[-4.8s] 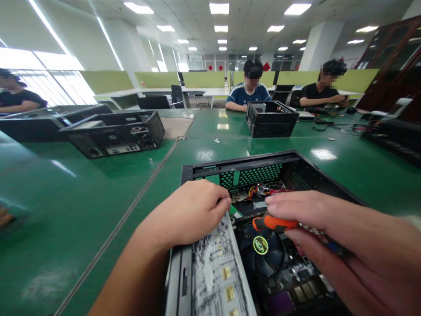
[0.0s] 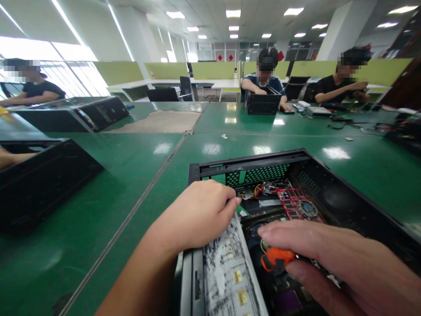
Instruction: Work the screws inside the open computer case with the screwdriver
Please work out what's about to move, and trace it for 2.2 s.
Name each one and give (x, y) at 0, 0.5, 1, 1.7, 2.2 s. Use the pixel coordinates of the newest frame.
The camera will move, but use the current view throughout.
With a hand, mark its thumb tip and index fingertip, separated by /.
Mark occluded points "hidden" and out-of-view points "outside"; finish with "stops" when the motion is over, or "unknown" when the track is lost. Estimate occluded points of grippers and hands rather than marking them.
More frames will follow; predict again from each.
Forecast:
orange and black screwdriver: (275, 260) (276, 263) (278, 264) (276, 216) (273, 215)
right hand: (294, 266)/(269, 246) (297, 266)/(274, 249) (293, 266)/(270, 253) (297, 221)/(273, 207) (292, 218)/(268, 210)

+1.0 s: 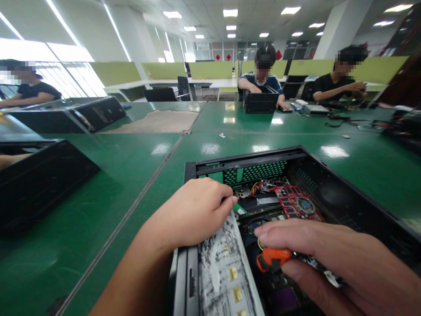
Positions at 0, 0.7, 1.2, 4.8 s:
orange and black screwdriver: (272, 260) (271, 212) (268, 212) hidden
right hand: (287, 262)/(263, 249) (292, 217)/(267, 203) (286, 214)/(262, 206) unknown

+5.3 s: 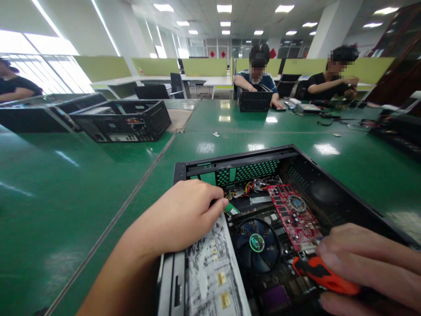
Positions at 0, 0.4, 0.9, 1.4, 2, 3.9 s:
orange and black screwdriver: hidden hidden (294, 203) (294, 204) (306, 235) hidden

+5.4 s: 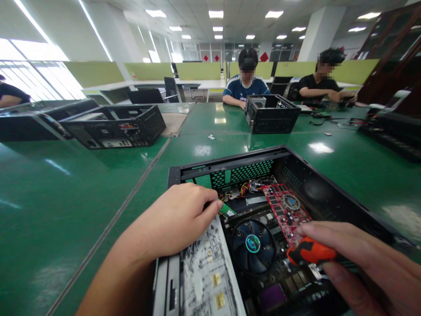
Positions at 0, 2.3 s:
orange and black screwdriver: (307, 252) (267, 278)
left hand: (222, 203)/(210, 219) (209, 188)/(220, 174)
right hand: (330, 264)/(308, 240) (287, 286)/(267, 263)

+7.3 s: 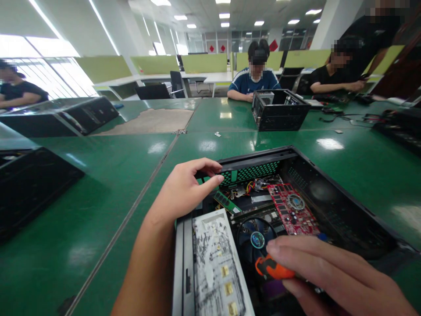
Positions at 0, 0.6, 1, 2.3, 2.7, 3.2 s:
orange and black screwdriver: (272, 269) (269, 281) (271, 245) (249, 213) (252, 220) (313, 246)
right hand: (289, 278)/(274, 259) (287, 300)/(274, 282) (298, 260)/(273, 238) (265, 213)/(244, 207) (264, 221)/(249, 219) (333, 258)/(315, 235)

